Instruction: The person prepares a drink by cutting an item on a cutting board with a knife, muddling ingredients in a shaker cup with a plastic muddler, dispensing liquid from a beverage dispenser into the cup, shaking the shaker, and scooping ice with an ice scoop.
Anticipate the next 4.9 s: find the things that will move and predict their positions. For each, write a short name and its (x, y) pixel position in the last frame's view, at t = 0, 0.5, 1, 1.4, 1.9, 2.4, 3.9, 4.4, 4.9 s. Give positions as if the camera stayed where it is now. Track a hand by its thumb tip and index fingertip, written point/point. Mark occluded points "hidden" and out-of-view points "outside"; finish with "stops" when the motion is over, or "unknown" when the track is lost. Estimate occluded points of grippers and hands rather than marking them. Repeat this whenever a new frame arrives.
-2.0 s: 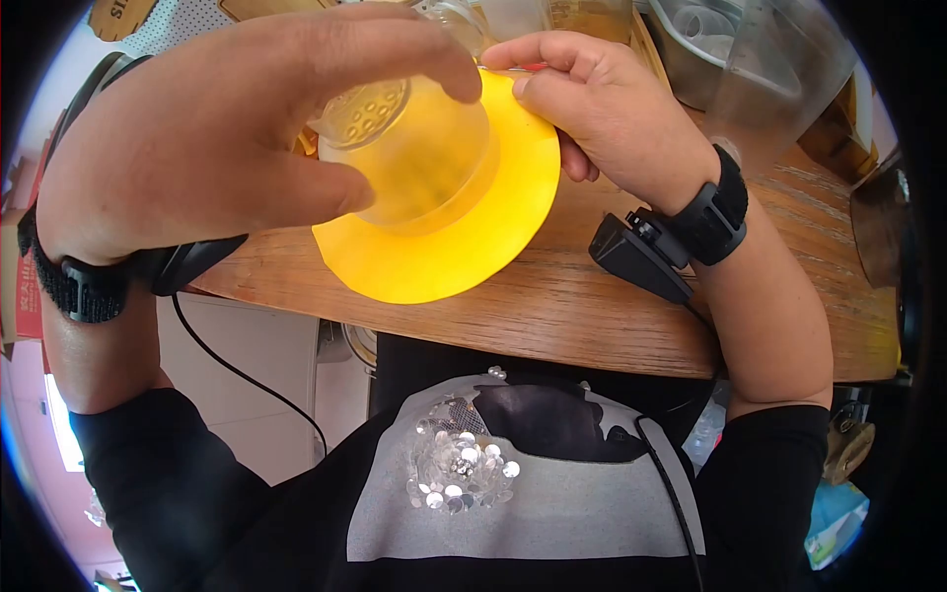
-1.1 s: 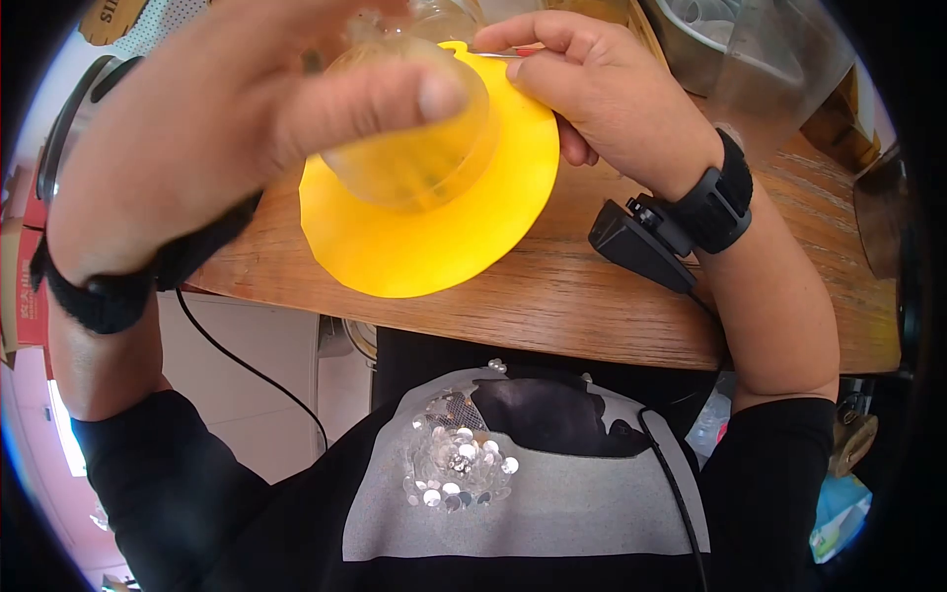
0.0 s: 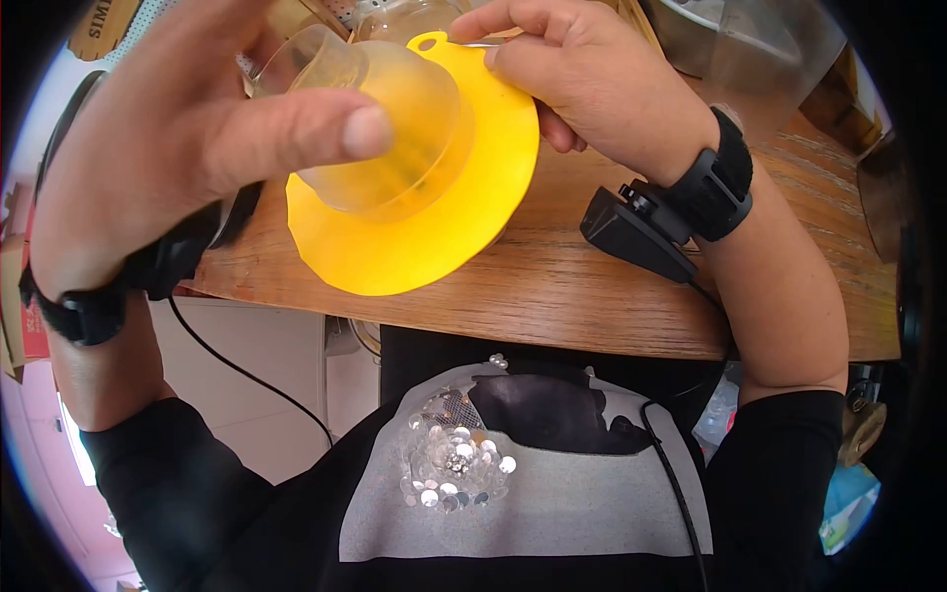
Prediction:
yellow funnel strainer: (413, 173) (382, 179) (370, 188) (410, 180) (418, 171) (345, 174) (395, 161) (411, 155) (402, 166)
large frosted shaker lid: (370, 121) (322, 143) (226, 177) (319, 150) (319, 134) (319, 142) (342, 139) (220, 29) hidden
left hand: (346, 180)/(380, 9) (228, 122)/(313, 36) (343, 84)/(392, 75) (390, 82)/(443, 66) (397, 61)/(441, 51) (325, 76)/(385, 76) (387, 64)/(432, 50) (386, 58)/(426, 37) unknown
right hand: (494, 51)/(452, 44) (475, 60)/(447, 49) (303, 186)/(168, 114) (363, 206)/(293, 135) (328, 231)/(288, 84) (331, 248)/(305, 74) (356, 165)/(316, 89) (173, 77)/outside unknown

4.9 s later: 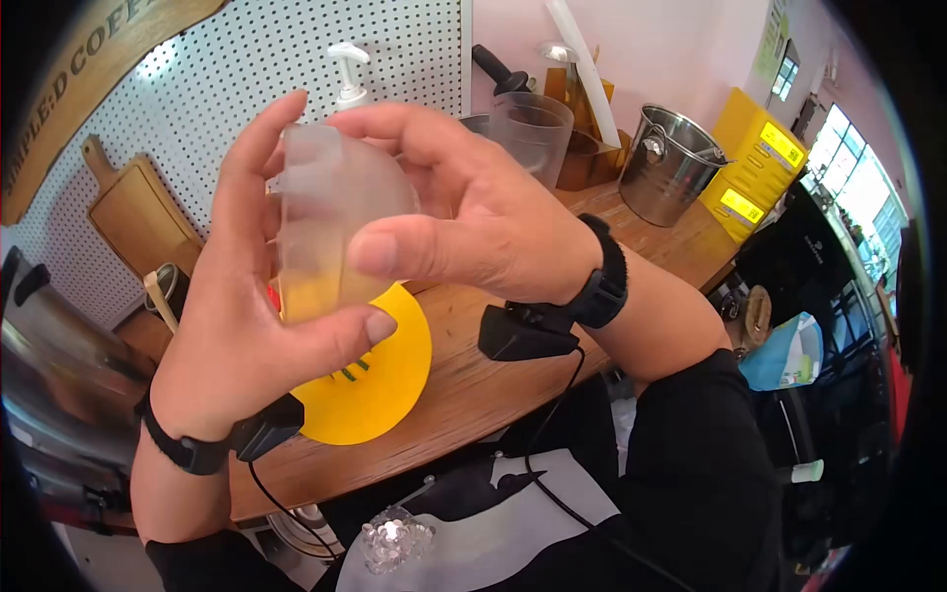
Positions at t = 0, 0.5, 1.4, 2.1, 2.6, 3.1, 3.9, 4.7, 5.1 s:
large frosted shaker lid: (343, 219) (423, 87) (293, 144) (223, 232) (263, 188) (448, 54) (479, 158) hidden hidden
small frosted shaker lid: hidden (474, 150) (474, 150) (471, 162) (469, 162) (558, 174) (560, 270) (559, 238) (501, 170)
tall clear shaker cup: (527, 142) (533, 163) (605, 137) stops
left hand: (403, 327)/(288, 102) (468, 144)/(412, 22) (352, 205)/(261, 44) (247, 293)/(182, 139) (294, 258)/(228, 89) (503, 80)/(446, 9) (504, 167)/(474, 119) (623, 185)/(578, 173) (512, 124)/(514, 123)
right hand: (365, 253)/(340, 139) (562, 149)/(559, 124) (523, 122)/(506, 103) (474, 138)/(473, 138) (480, 141)/(484, 139) (577, 140)/(574, 159) (594, 237)/(578, 240) (602, 224)/(574, 216) (602, 224)/(572, 215)

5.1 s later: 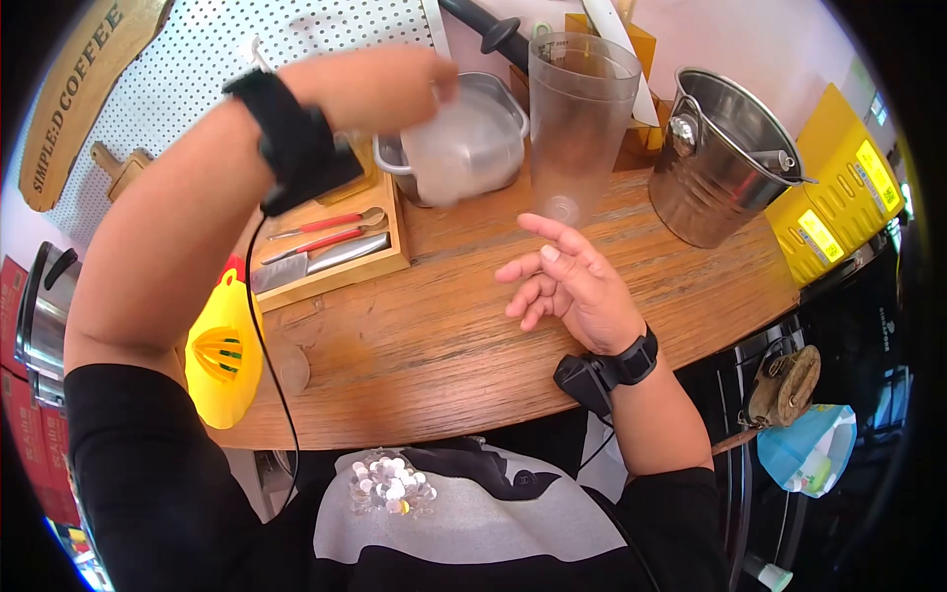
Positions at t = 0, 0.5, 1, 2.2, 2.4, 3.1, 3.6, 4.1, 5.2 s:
yellow funnel strainer: (222, 352) (222, 352) (222, 352) (226, 239) (343, 102) (341, 118) (404, 55) (446, 80) (479, 103)
small frosted shaker lid: (460, 148) (448, 104) hidden hidden (404, 124) stops
left hand: (421, 99)/(441, 94) (410, 79)/(407, 88) (209, 176)/(210, 89) (176, 324)/(207, 302) (176, 332)/(208, 308) (182, 344)/(205, 310) (189, 347)/(204, 311) stops
right hand: (546, 246)/(520, 221) (548, 250)/(521, 234) (555, 242)/(532, 233) (275, 183)/(286, 188) (419, 56)/(430, 76) (359, 103)/(389, 101) (428, 39)/(462, 40) (463, 57)/(489, 61) (492, 65)/(507, 70)

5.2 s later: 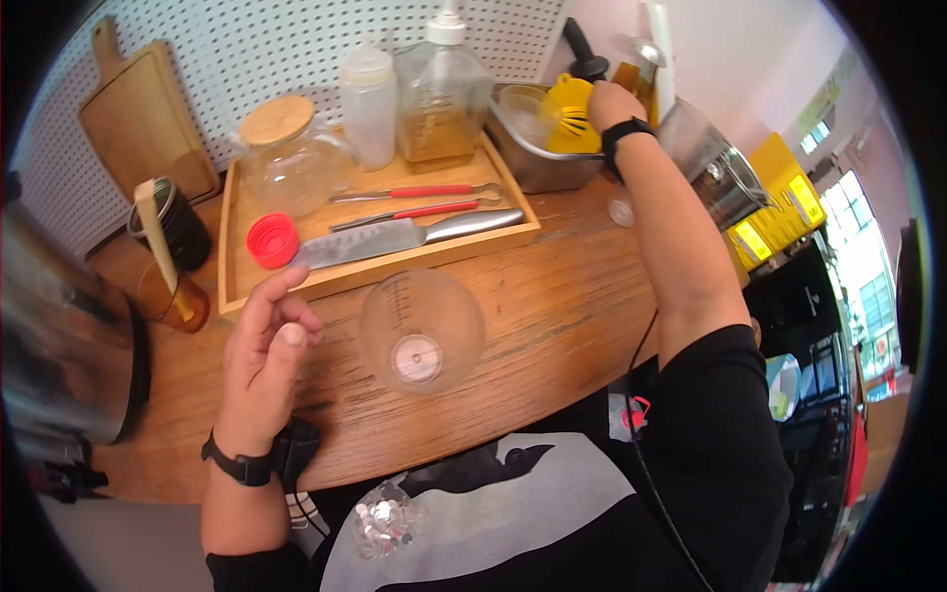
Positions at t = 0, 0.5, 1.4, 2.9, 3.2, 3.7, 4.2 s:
clear measuring cup: (422, 332) (422, 332) (412, 355) (249, 122) (232, 114) (253, 103) (241, 95)
round bamboo teapot lid: (277, 120) (277, 120) (262, 122) (716, 105) (737, 100) (710, 93) (700, 95)
left hand: (300, 325)/(301, 269) (298, 309)/(305, 266) (359, 319)/(405, 276) (283, 98)/(200, 78) (266, 112)/(205, 64) (249, 139)/(253, 65) (239, 135)/(288, 64)
right hand: (596, 92)/(595, 97) (533, 138)/(522, 128) (271, 153)/(279, 88) (784, 125)/(699, 44) (792, 127)/(732, 59) (771, 119)/(709, 54) (761, 111)/(698, 46)

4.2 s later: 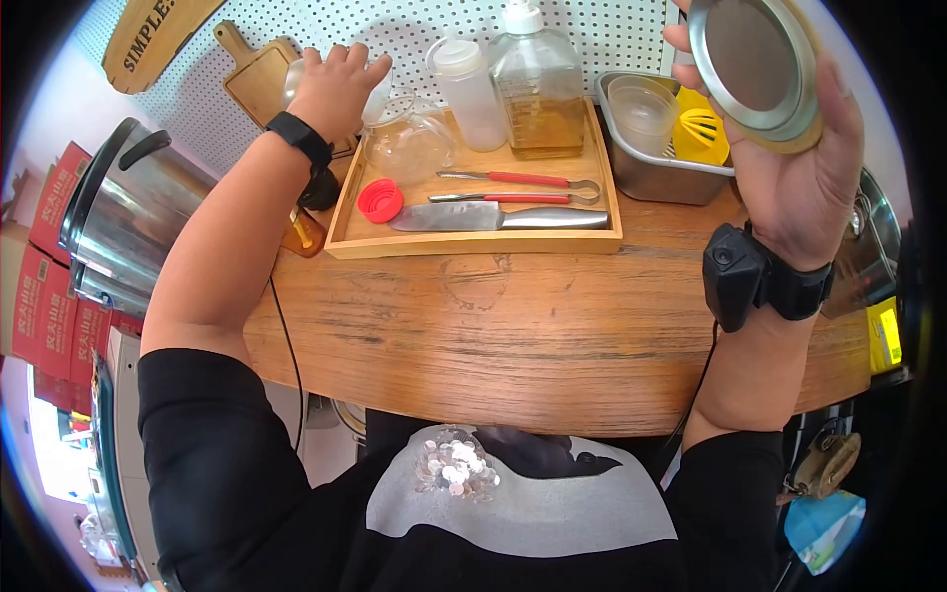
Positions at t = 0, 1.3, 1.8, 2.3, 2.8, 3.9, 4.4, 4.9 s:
clear measuring cup: (340, 89) (431, 276) (432, 281) (433, 286) (420, 284) (419, 286) (416, 284) (460, 254)
round bamboo teapot lid: (755, 65) (359, 103) (367, 111) (385, 101) stops
bamboo tongs: (274, 191) (274, 191) (274, 191) (284, 178) outside (832, 79) (817, 74) hidden
left hand: (350, 117)/(384, 59) (428, 346)/(411, 217) unknown
right hand: (844, 83)/outside (355, 135)/(370, 82) (366, 138)/(374, 91) (269, 147)/(280, 138) unknown

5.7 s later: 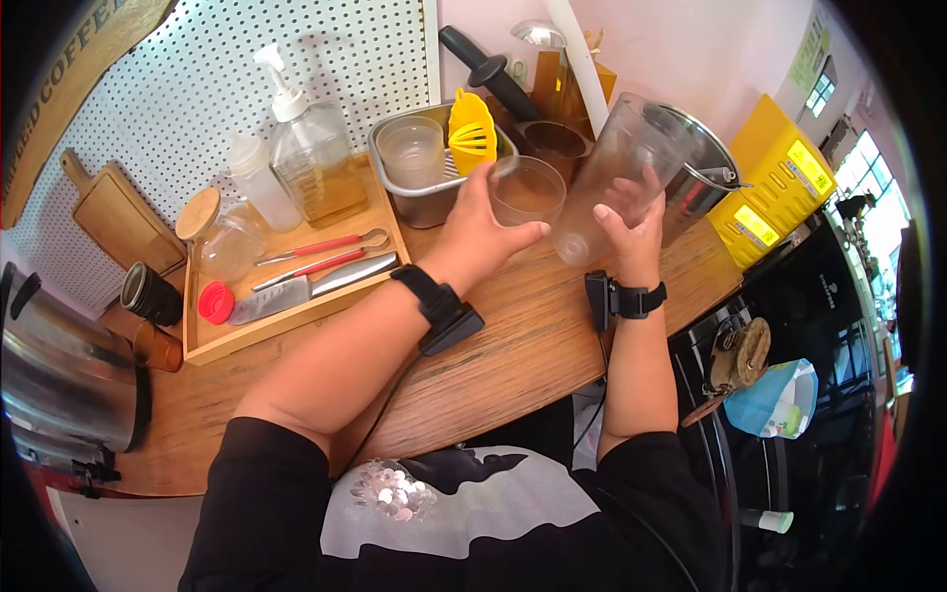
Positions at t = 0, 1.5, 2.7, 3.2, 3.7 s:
tall clear shaker cup: (621, 178) (469, 179) (452, 186) stops
clear measuring cup: (525, 195) (555, 181) stops
left hand: (543, 229)/(486, 164) (174, 219)/(158, 191) (216, 207)/(199, 182) stops
right hand: (596, 208)/(641, 167) (436, 241)/(475, 161) (751, 163)/(747, 181) (761, 174)/(750, 176) (731, 168)/(732, 169)

